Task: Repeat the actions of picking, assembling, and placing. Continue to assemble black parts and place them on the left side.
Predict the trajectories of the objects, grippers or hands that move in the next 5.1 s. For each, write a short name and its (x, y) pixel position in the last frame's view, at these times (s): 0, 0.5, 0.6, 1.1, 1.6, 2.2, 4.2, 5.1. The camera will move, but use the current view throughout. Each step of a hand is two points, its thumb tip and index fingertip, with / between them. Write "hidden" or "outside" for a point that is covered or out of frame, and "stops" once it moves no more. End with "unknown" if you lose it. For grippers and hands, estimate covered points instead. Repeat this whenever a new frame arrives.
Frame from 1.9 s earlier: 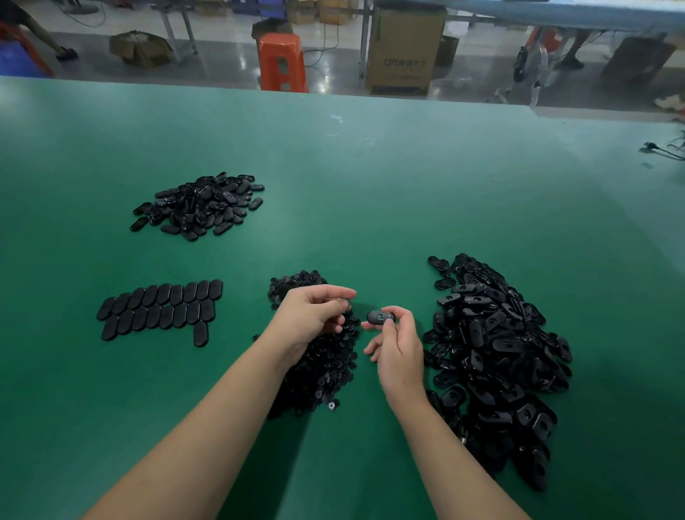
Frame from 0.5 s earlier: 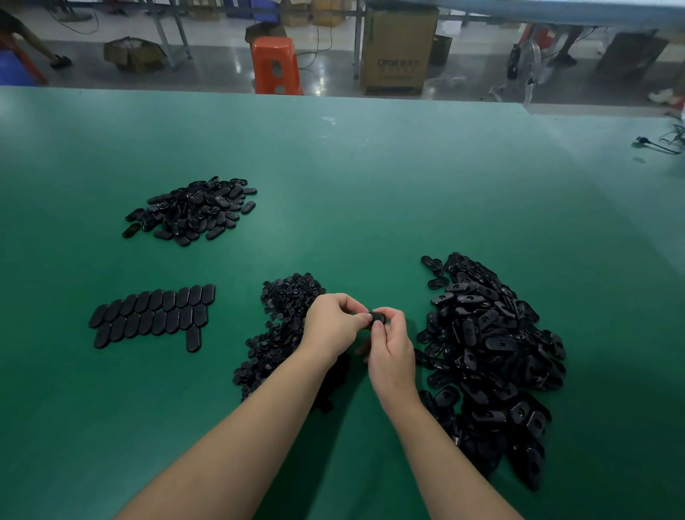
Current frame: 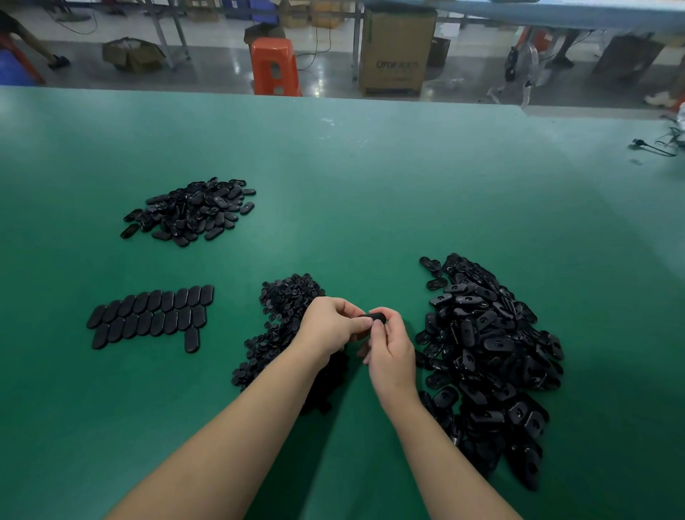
black oval plastic shell: (376, 318) (375, 322) (375, 323) (377, 322) (355, 317) (172, 341) stops
black oval plastic shell: hidden hidden hidden hidden hidden hidden (379, 313) (364, 320)
left hand: (369, 323)/(362, 323) (363, 326)/(361, 327) (363, 326)/(361, 327) (363, 323)/(365, 325) (352, 315)/(347, 312) (168, 344)/(160, 354) (367, 318)/(367, 312) (264, 307)/(256, 315)

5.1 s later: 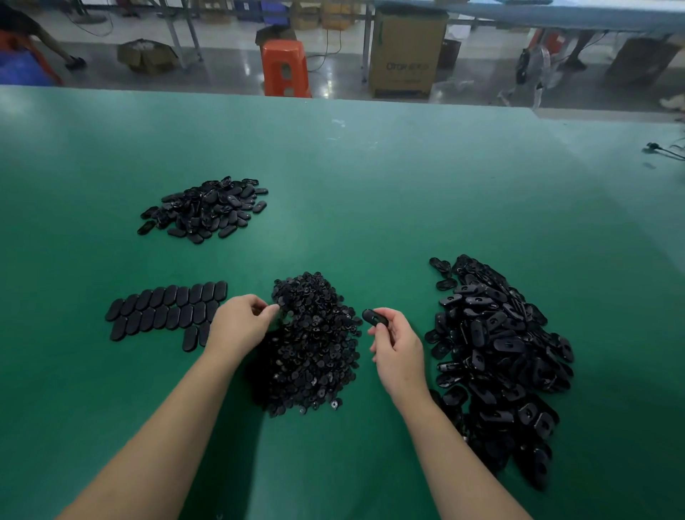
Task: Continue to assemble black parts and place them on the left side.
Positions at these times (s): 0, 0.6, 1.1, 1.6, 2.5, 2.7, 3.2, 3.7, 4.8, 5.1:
left hand: (276, 304)/(268, 312) (275, 314)/(269, 319) (273, 296)/(279, 296) (345, 302)/(356, 301) (367, 314)/(372, 313) (368, 314)/(372, 316) (370, 312)/(373, 317) (374, 313)/(374, 315) (379, 323)/(379, 325) (372, 322)/(380, 323)

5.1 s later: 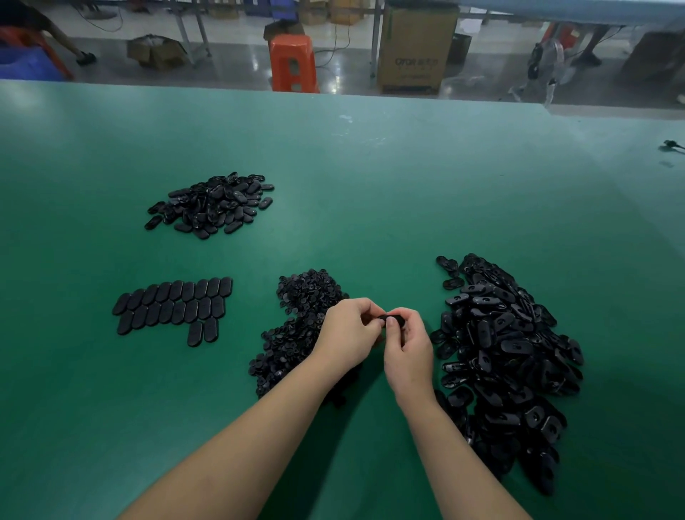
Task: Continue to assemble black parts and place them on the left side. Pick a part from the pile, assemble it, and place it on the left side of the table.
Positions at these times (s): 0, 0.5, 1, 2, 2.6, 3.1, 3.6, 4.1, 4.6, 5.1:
black oval plastic shell: (392, 319) (384, 323) (207, 317) (178, 333) stops
black oval plastic shell: hidden hidden hidden hidden hidden (437, 323) (375, 299) (372, 312) (382, 316) (380, 318)
left hand: (378, 320)/(385, 322) (377, 319)/(375, 312) (207, 313)/(205, 317) (355, 301)/(353, 300) (449, 329)/(445, 313) (438, 334)/(432, 315) (371, 306)/(380, 287) (352, 307)/(358, 296) (371, 306)/(385, 307) (270, 297)/(271, 299)
right hand: (390, 320)/(386, 318) (395, 318)/(383, 315) (389, 319)/(380, 319) (378, 325)/(373, 326) unknown

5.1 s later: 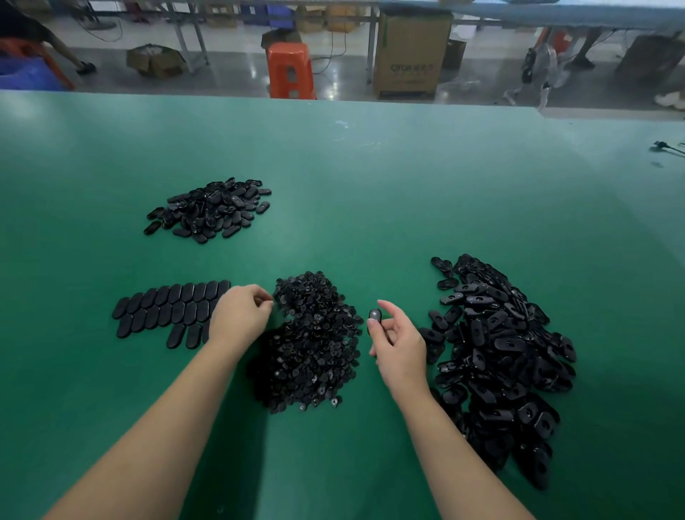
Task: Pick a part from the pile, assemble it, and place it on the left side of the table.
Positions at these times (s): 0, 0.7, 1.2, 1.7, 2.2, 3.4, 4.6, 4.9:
left hand: (267, 299)/(268, 301) (271, 304)/(269, 307) (353, 312)/(354, 310) (365, 309)/(368, 310) (368, 313)/(372, 313) (375, 315)/(380, 316) stops
right hand: (372, 319)/(375, 303) (377, 318)/(376, 307) (387, 316)/(381, 316) (386, 317)/(380, 314) stops

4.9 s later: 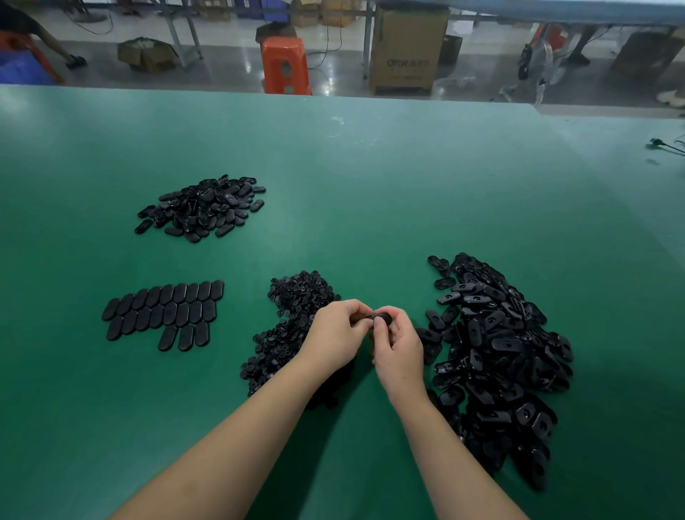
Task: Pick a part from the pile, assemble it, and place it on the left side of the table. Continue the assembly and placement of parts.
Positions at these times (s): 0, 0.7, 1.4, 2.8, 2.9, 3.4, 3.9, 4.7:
black oval plastic shell: (382, 318) (155, 343) stops
black oval plastic shell: hidden hidden (422, 335) (366, 319) (365, 320) (374, 319) stops
left hand: (368, 318)/(374, 318) (146, 344)/(149, 339) (206, 351)/(210, 338) (293, 326)/(297, 318) (317, 315)/(322, 309) (346, 311)/(352, 310) (350, 312)/(355, 314) (363, 318)/(370, 320)
right hand: (378, 319)/(373, 317) (367, 326)/(359, 329) (421, 332)/(423, 322) (365, 322)/(361, 322) (363, 324)/(361, 319) (373, 329)/(375, 317) (379, 327)/(381, 305) (386, 323)/(374, 312)

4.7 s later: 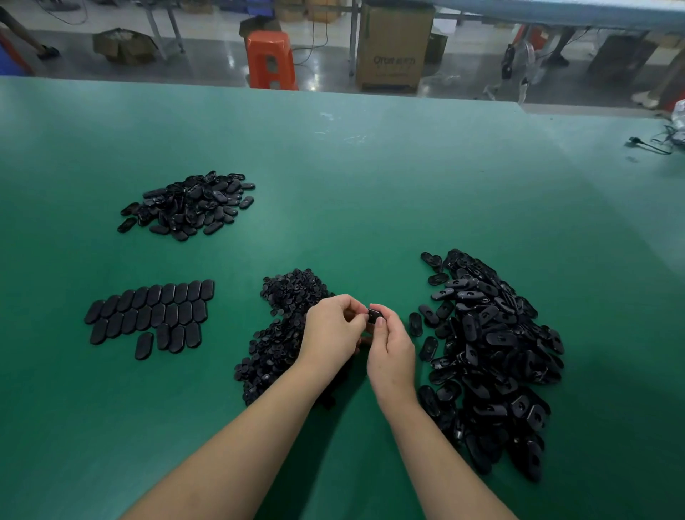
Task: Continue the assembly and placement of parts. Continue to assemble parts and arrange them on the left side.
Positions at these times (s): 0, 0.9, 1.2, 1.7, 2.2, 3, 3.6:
black oval plastic shell: (374, 315) (371, 319) (374, 319) (373, 319) (376, 320) (345, 315) (124, 353)
left hand: (358, 316)/(366, 318) (362, 319)/(360, 319) (362, 321)/(362, 321) (362, 320)/(360, 321) (366, 322)/(362, 323) (342, 314)/(337, 312) (113, 351)/(111, 366)
right hand: (382, 320)/(369, 309) (372, 321)/(365, 317) (374, 321)/(366, 317) (374, 321)/(366, 318) (375, 321)/(367, 317) (372, 315)/(366, 298) (365, 319)/(356, 323)

